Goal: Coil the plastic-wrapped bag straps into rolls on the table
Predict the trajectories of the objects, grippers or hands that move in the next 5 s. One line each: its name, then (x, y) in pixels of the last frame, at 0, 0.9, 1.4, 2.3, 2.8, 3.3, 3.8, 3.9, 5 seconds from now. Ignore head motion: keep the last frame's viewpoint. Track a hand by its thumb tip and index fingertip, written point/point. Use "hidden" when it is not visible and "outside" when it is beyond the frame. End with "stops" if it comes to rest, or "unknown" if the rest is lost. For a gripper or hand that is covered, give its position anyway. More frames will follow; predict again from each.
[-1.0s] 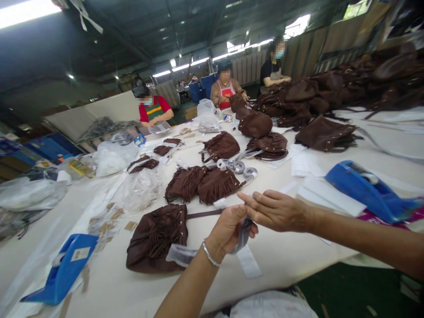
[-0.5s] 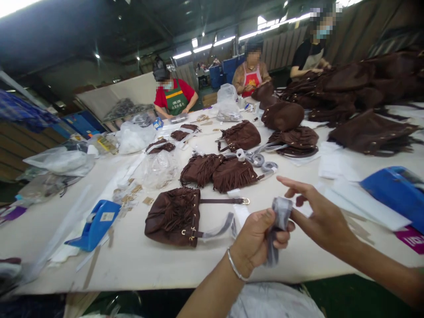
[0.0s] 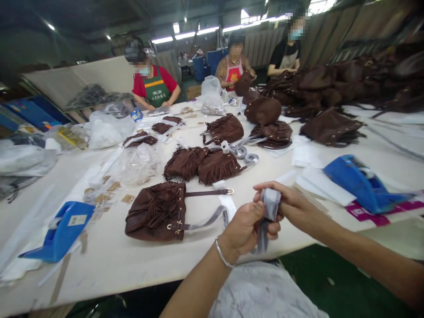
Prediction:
plastic-wrapped bag strap: (269, 206) (291, 223) (282, 220) (263, 214) (250, 218) (262, 218) (252, 221) (248, 219) (254, 223)
left hand: (263, 202)/(276, 212) (279, 225)/(285, 200) (274, 226)/(274, 203) (249, 222)/(244, 197) (238, 227)/(245, 212) (252, 228)/(252, 208) (248, 228)/(247, 212) (247, 228)/(241, 211) (245, 231)/(251, 226)
right hand: (272, 202)/(257, 190) (293, 227)/(281, 195) unknown

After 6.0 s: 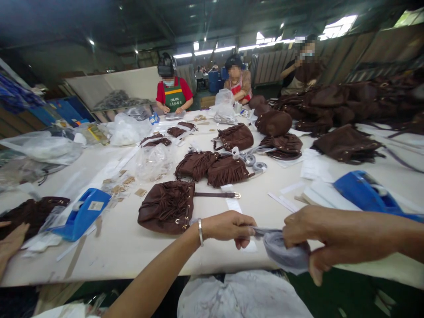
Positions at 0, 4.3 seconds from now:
plastic-wrapped bag strap: (286, 250) (233, 248)
left hand: (261, 234)/(255, 241) (222, 232)/(223, 241)

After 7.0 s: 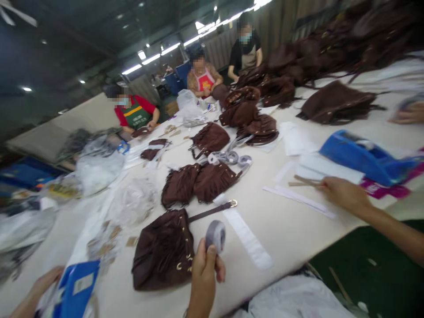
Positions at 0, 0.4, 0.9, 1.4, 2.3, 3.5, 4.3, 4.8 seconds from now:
plastic-wrapped bag strap: (215, 237) (207, 239) (213, 247) (217, 245) (212, 258) (208, 264) (204, 253) (208, 263)
brown paper strip: (307, 181) (227, 245) (207, 241) (206, 241) (198, 258) (201, 261) (196, 251) (199, 255)
left hand: (212, 248)/(216, 253) (202, 247)/(202, 234) (203, 253)/(190, 238) (212, 251)/(195, 234) (205, 257)/(212, 263) (204, 263)/(211, 264) (199, 256)/(207, 263) unknown
right hand: (316, 187)/(318, 190) (234, 246)/(236, 249) (220, 246)/(220, 246) (222, 252)/(221, 253) (217, 264)/(217, 269) (211, 264)/(216, 266) (205, 257)/(200, 247) unknown

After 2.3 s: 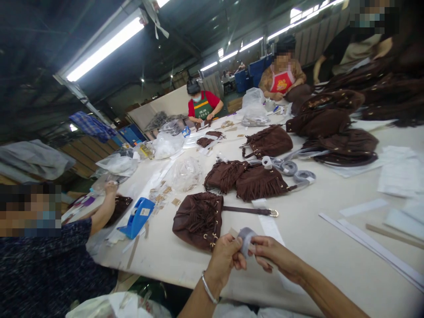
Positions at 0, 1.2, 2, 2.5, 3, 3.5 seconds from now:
plastic-wrapped bag strap: (246, 241) (241, 244) (242, 233) (243, 241) (244, 251) (248, 247)
brown paper strip: (234, 234) (235, 238) (235, 227) (236, 232) (238, 237) (239, 242)
right hand: (251, 248)/(247, 252) (243, 245)/(247, 250) (241, 235)/(239, 226) unknown

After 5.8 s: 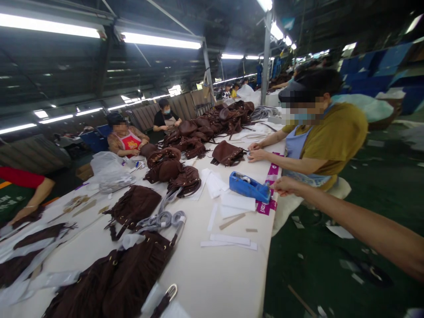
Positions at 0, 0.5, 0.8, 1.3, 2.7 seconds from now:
right hand: (268, 180)/(268, 182) outside outside outside outside

